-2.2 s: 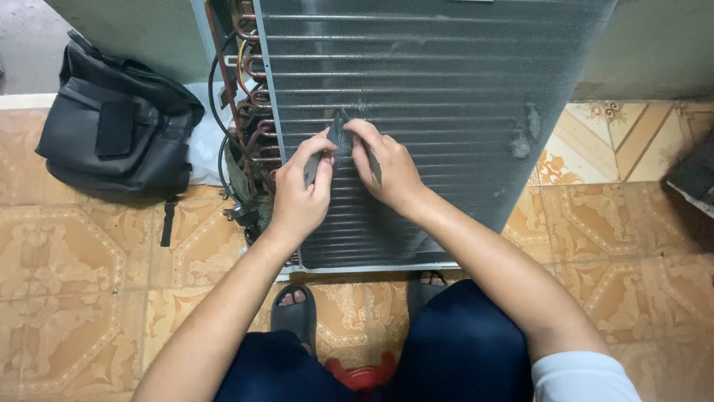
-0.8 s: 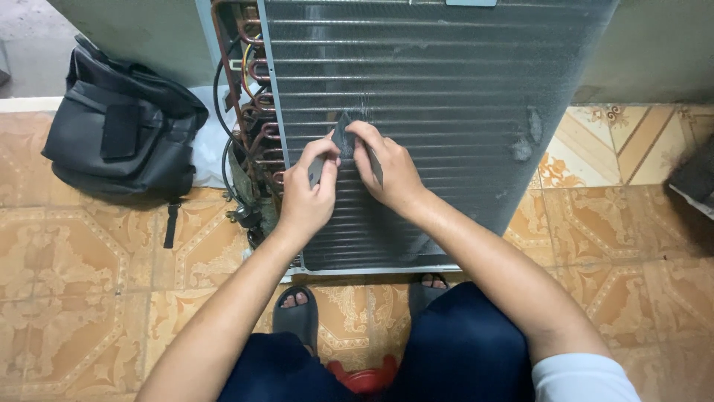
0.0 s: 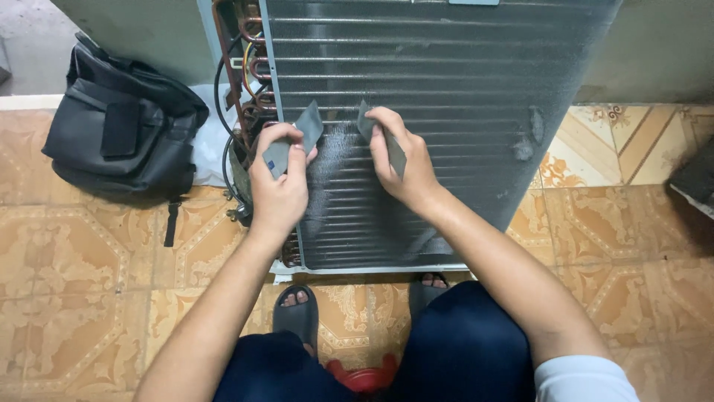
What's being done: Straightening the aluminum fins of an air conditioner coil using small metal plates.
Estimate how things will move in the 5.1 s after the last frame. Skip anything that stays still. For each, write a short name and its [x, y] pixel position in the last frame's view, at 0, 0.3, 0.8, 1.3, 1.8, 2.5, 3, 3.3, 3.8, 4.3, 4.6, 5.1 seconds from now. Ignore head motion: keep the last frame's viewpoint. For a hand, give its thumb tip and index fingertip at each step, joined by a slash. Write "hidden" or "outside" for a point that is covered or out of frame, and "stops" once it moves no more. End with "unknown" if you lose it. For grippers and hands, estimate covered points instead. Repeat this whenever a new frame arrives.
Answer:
small gray metal plate: [293, 138] [309, 148] [313, 150] [315, 151] [321, 152] [317, 154] [320, 154] [320, 155] [317, 158] [299, 146] [310, 152] [312, 154]
small gray metal plate: [382, 137] [375, 144] [369, 145] [365, 146] [364, 147] [365, 148] [365, 148] [365, 147] [368, 144] [370, 143] [367, 148] [365, 149]
left hand: [296, 143]/[302, 135] [312, 154]/[319, 143] [318, 154]/[326, 147] [319, 156]/[327, 148] [327, 161]/[339, 151] [324, 160]/[334, 154] [323, 159]/[335, 152] [328, 161]/[336, 156] [324, 160]/[334, 155] [302, 152]/[313, 141] [316, 158]/[326, 146] [318, 156]/[328, 147]
right hand: [378, 130]/[366, 114] [369, 138]/[358, 122] [362, 140]/[351, 123] [358, 144]/[348, 125] [360, 143]/[347, 126] [358, 144]/[347, 126] [358, 143]/[348, 126] [358, 144]/[348, 127] [364, 143]/[352, 126] [365, 138]/[354, 124] [359, 143]/[348, 127] [359, 145]/[348, 129]

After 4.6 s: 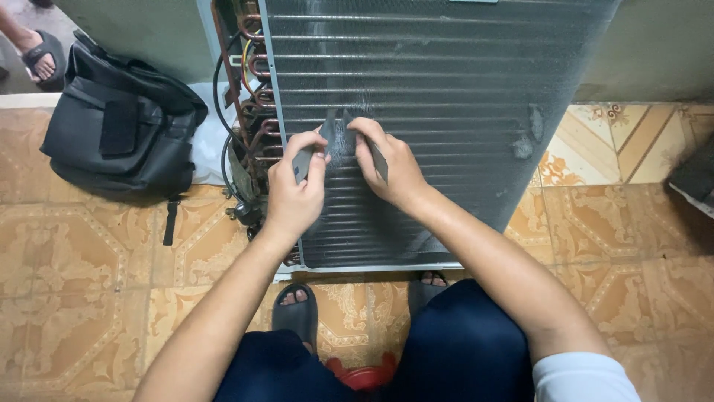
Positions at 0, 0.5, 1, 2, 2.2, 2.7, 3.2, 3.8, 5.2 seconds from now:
small gray metal plate: [311, 150] [313, 151] [312, 149] [323, 152] [324, 151] [327, 153] [319, 147] [315, 148] [305, 145]
left hand: [317, 155]/[327, 144] [319, 153]/[329, 145] [318, 153]/[328, 143] [329, 158]/[337, 150] [329, 158]/[339, 152] [330, 159]/[342, 154] [320, 156]/[328, 148] [321, 153]/[329, 148] [301, 147]/[306, 140]

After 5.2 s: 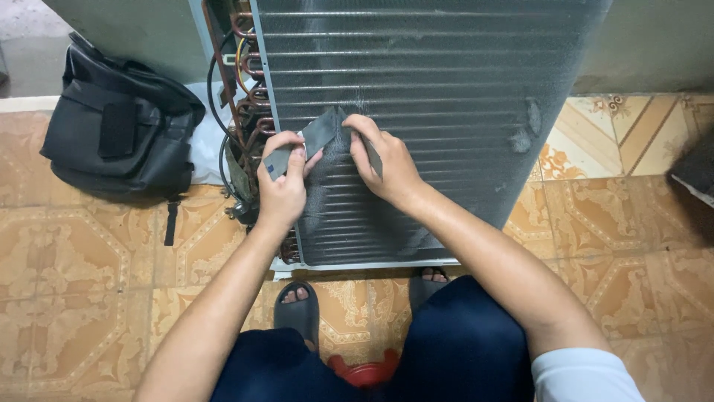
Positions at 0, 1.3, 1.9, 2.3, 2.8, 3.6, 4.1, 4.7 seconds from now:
small gray metal plate: [364, 144] [395, 131] [405, 134] [405, 137] [405, 142] [402, 142] [403, 141] [398, 136]
left hand: [298, 147]/[303, 140] [290, 145]/[298, 135] [301, 150]/[311, 145] [298, 152]/[308, 146] [303, 156]/[311, 150] [309, 155]/[317, 147] [310, 153]/[316, 145] [297, 144]/[308, 137]
right hand: [356, 137]/[344, 121] [387, 122]/[379, 108] [403, 120]/[391, 107] [401, 124]/[391, 110] [415, 121]/[387, 111] [402, 129]/[406, 92] [417, 121]/[400, 101] [409, 125]/[395, 102]

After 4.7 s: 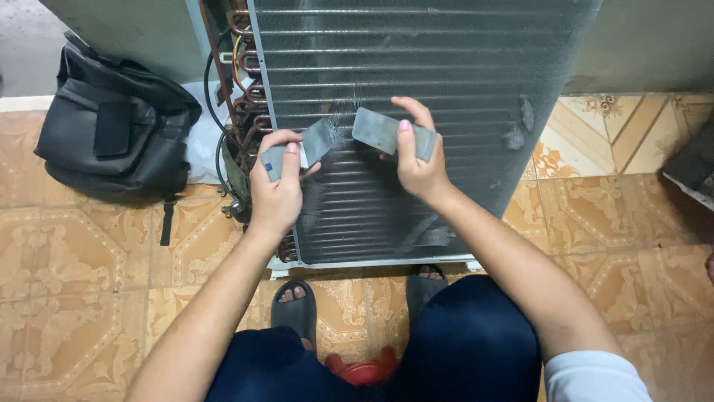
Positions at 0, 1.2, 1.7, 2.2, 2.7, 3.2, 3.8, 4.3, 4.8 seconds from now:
small gray metal plate: [297, 150] [303, 150] [310, 150] [313, 151] [314, 155] [312, 155] stops
small gray metal plate: [394, 135] [363, 142] [353, 155] [353, 155] [352, 156] [352, 152] [348, 141] stops
left hand: [293, 143]/[304, 137] [302, 149]/[315, 146] [307, 151]/[320, 146] [311, 153]/[323, 149] [315, 157]/[324, 153] [313, 157]/[322, 153] [310, 155]/[320, 151] [311, 154]/[321, 149] [314, 149]/[328, 139]
right hand: [405, 125]/[391, 101] [369, 148]/[355, 127] [350, 159]/[339, 134] [351, 159]/[342, 135] [351, 160]/[342, 138] [348, 153]/[340, 130] [351, 144]/[341, 122] stops

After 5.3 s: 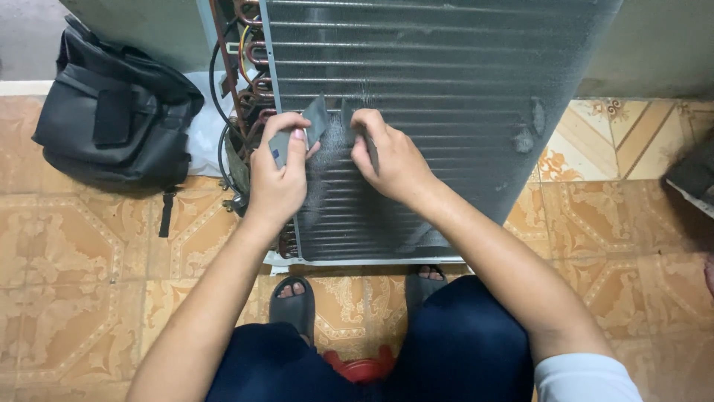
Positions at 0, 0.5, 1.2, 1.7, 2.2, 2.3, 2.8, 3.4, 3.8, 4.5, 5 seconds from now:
small gray metal plate: [297, 133] [303, 136] [309, 141] stops
small gray metal plate: [364, 136] [375, 132] [378, 135] [372, 136] [364, 139] [364, 139] [364, 140] [363, 139] [364, 139] [348, 139] [354, 141]
left hand: [296, 130]/[310, 123] [302, 135]/[315, 129] [310, 140]/[323, 136] stops
right hand: [360, 138]/[355, 121] [373, 135]/[370, 117] [377, 136]/[376, 122] [370, 139]/[367, 125] [361, 143]/[357, 129] [361, 142]/[356, 127] [359, 141]/[354, 126] [360, 143]/[353, 126] [360, 140]/[355, 123] [349, 139]/[342, 121] [355, 143]/[352, 127]

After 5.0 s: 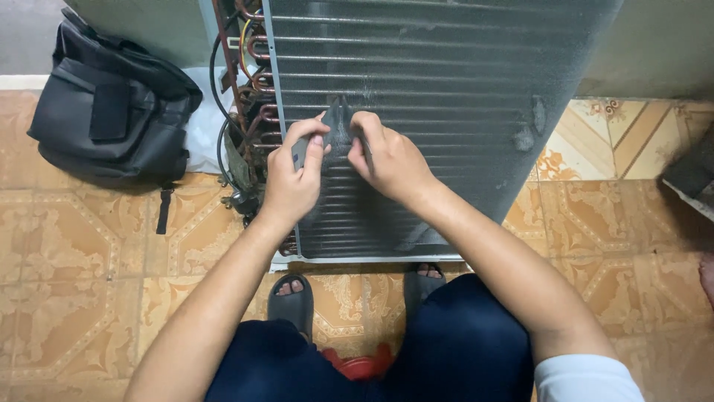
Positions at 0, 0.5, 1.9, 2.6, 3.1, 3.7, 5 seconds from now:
small gray metal plate: [314, 138] [314, 139] [316, 145] [322, 141] [293, 129] [306, 138] [313, 142]
small gray metal plate: [358, 137] [360, 138] [365, 137] [365, 136] [366, 135] [409, 121] [369, 138]
left hand: [315, 136]/[328, 131] [316, 135]/[329, 130] [320, 143]/[331, 137] [325, 142]/[337, 135] [290, 130]/[305, 121] [305, 136]/[319, 132] [315, 141]/[328, 136]
right hand: [359, 140]/[356, 124] [361, 140]/[356, 124] [363, 139]/[360, 126] [362, 139]/[361, 126] [364, 139]/[362, 123] [408, 123]/[413, 109] [364, 139]/[362, 125]

